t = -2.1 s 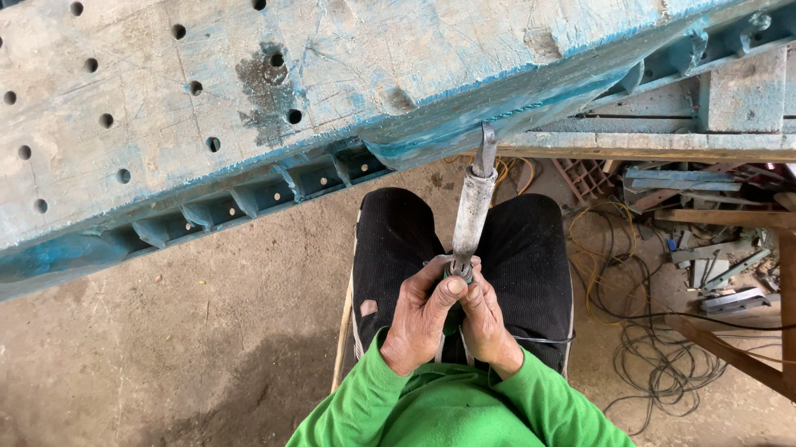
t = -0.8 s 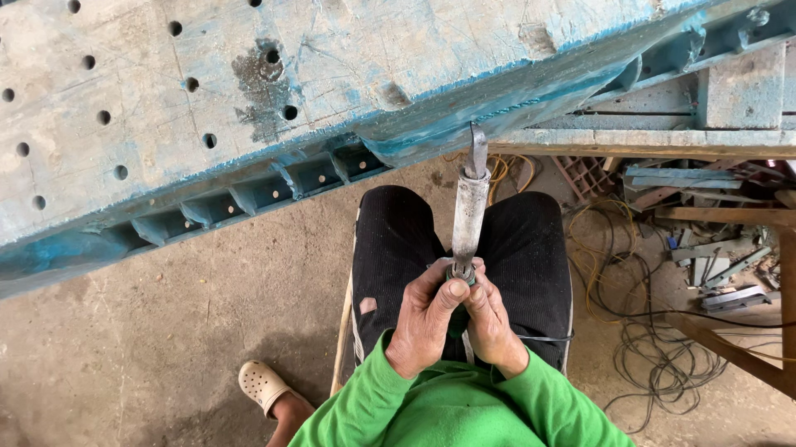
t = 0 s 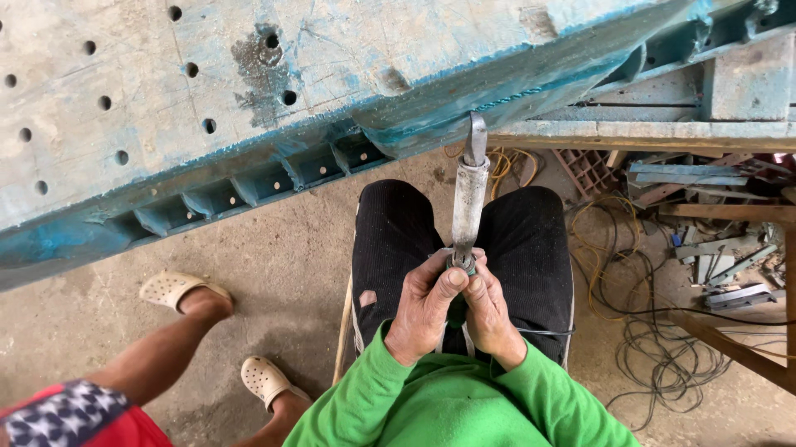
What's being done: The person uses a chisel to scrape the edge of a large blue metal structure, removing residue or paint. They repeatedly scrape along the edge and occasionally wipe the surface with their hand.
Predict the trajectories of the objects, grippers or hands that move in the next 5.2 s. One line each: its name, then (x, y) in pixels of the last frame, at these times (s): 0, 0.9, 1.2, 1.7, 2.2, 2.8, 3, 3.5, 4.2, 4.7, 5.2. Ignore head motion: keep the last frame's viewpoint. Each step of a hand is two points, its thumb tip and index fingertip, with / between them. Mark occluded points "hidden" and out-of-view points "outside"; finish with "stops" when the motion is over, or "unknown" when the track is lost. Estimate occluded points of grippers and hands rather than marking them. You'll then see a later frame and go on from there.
chisel-tipped soldering iron with green handle: (468, 207) (464, 209) (464, 204) (459, 202) (491, 232) (521, 236) (544, 211) (527, 190) (523, 186) (515, 186) (515, 185)
left hand: (460, 274)/(479, 260) (459, 279)/(478, 266) (454, 274)/(473, 259) (448, 271)/(467, 255) (482, 294)/(481, 267) (537, 326)/(547, 285) (540, 300)/(554, 259) (560, 269)/(559, 251) (564, 251)/(566, 233) (562, 247)/(565, 223) (564, 247)/(567, 225)
right hand: (475, 280)/(448, 267) (475, 282)/(448, 268) (470, 277)/(441, 266) (464, 274)/(436, 262) (486, 292)/(475, 272) (516, 337)/(507, 274) (518, 297)/(535, 254) (533, 275)/(560, 235) (537, 257)/(563, 218) (539, 254)/(562, 210) (541, 255)/(564, 211)

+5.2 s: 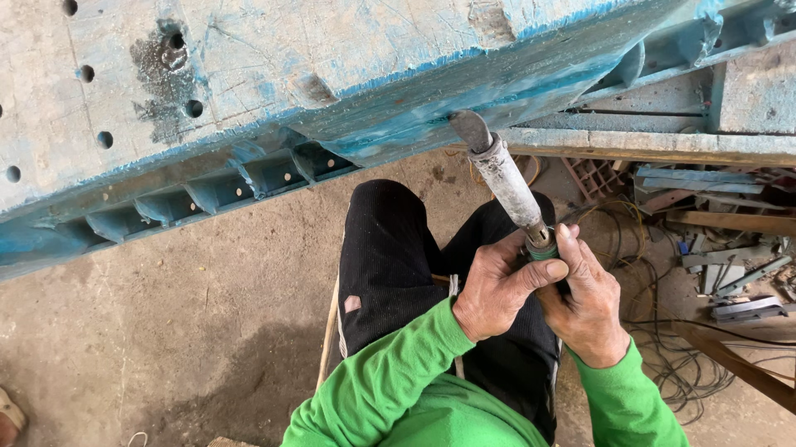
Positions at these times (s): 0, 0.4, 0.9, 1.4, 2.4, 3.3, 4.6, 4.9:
chisel-tipped soldering iron with green handle: (512, 192) (509, 194) (504, 196) (539, 188) (559, 188) (505, 198) (521, 196) (512, 194)
left hand: (559, 264)/(567, 239) (557, 269)/(567, 241) (559, 271)/(574, 241) (601, 269)/(618, 239) (606, 267)/(617, 248) (567, 265)/(577, 235) (581, 266)/(589, 238) (578, 263)/(590, 232)
right hand: (539, 268)/(563, 225) (539, 273)/(562, 227) (551, 278)/(566, 229) (596, 271)/(609, 220) (606, 267)/(625, 218) (560, 271)/(572, 224) (571, 268)/(582, 217) (569, 263)/(579, 217)

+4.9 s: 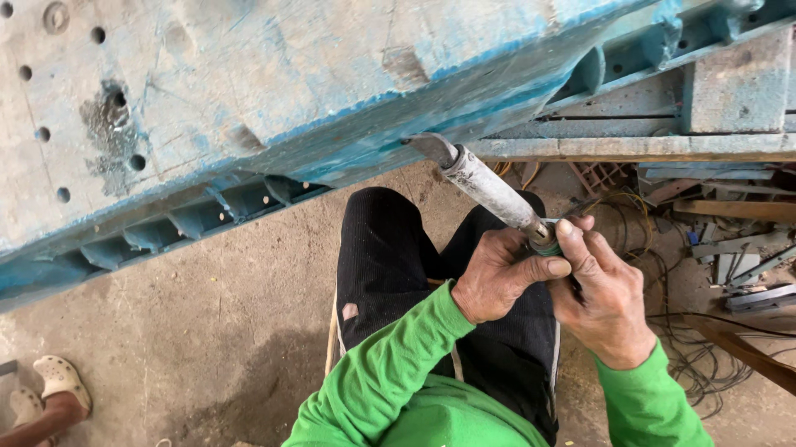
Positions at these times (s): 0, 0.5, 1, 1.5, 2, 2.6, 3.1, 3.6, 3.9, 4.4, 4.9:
chisel-tipped soldering iron with green handle: (496, 197) (518, 198) (534, 192) (542, 189) (535, 197) (495, 205) (488, 209) (510, 208) (491, 212) (469, 210) (494, 210)
left hand: (563, 267)/(577, 234) (557, 268)/(560, 240) (566, 270)/(559, 253) (571, 269)/(565, 254) (572, 272)/(559, 260) (550, 273)/(548, 250) (544, 282)/(551, 252) (535, 283)/(537, 250) (527, 284)/(522, 265) (510, 283)/(522, 252) (521, 283)/(522, 253)
right hand: (560, 265)/(563, 220) (536, 262)/(562, 226) (537, 263)/(568, 227) (537, 264)/(570, 225) (540, 273)/(565, 229) (528, 274)/(543, 229) (534, 277)/(544, 234) (520, 276)/(540, 241) (506, 285)/(524, 241) (506, 278)/(516, 239) (503, 276)/(524, 241)

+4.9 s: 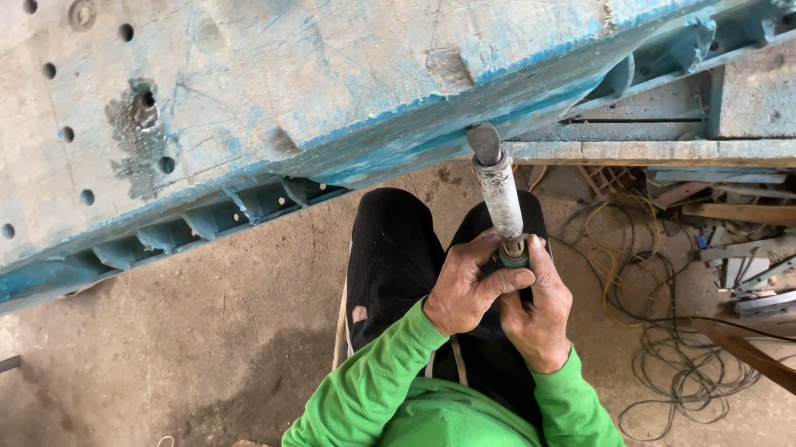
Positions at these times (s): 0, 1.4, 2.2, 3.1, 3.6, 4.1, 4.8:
chisel-tipped soldering iron with green handle: (502, 206) (527, 236) (480, 248) (505, 224) (515, 215) (517, 211) (522, 223)
left hand: (530, 279)/(530, 249) (541, 330)/(542, 303) (496, 335)/(490, 310) (518, 300)/(532, 277) (382, 254)/(377, 237) (328, 119)/(316, 116) (323, 102)/(297, 90)
right hand: (510, 273)/(532, 238) (508, 331)/(547, 283) (510, 353)/(515, 306) (542, 302)/(558, 266) (560, 286)/(581, 256) (556, 266)/(573, 225) (560, 285)/(581, 251)

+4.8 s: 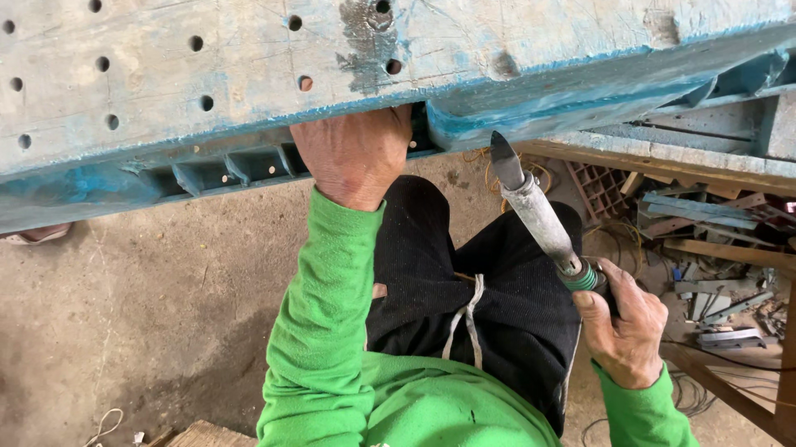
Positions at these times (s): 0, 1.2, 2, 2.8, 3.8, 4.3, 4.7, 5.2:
chisel-tipped soldering iron with green handle: (546, 228) (595, 180) (556, 210) (572, 191) (563, 197) (565, 193) (556, 195) (547, 198)
left hand: (404, 76)/(381, 60) (441, 81)/(442, 55) (420, 91)/(406, 82) (476, 156)/(413, 64) (477, 151)/(412, 65) (477, 153)/(410, 72) (476, 148)/(409, 115) (470, 150)/(394, 98)
right hand: (579, 288)/(599, 259) (591, 253)/(601, 238) (579, 280)/(601, 255) (594, 246)/(611, 213) (596, 255)/(611, 233) (597, 249)/(611, 223) (580, 245)/(598, 220) (567, 247)/(585, 220)

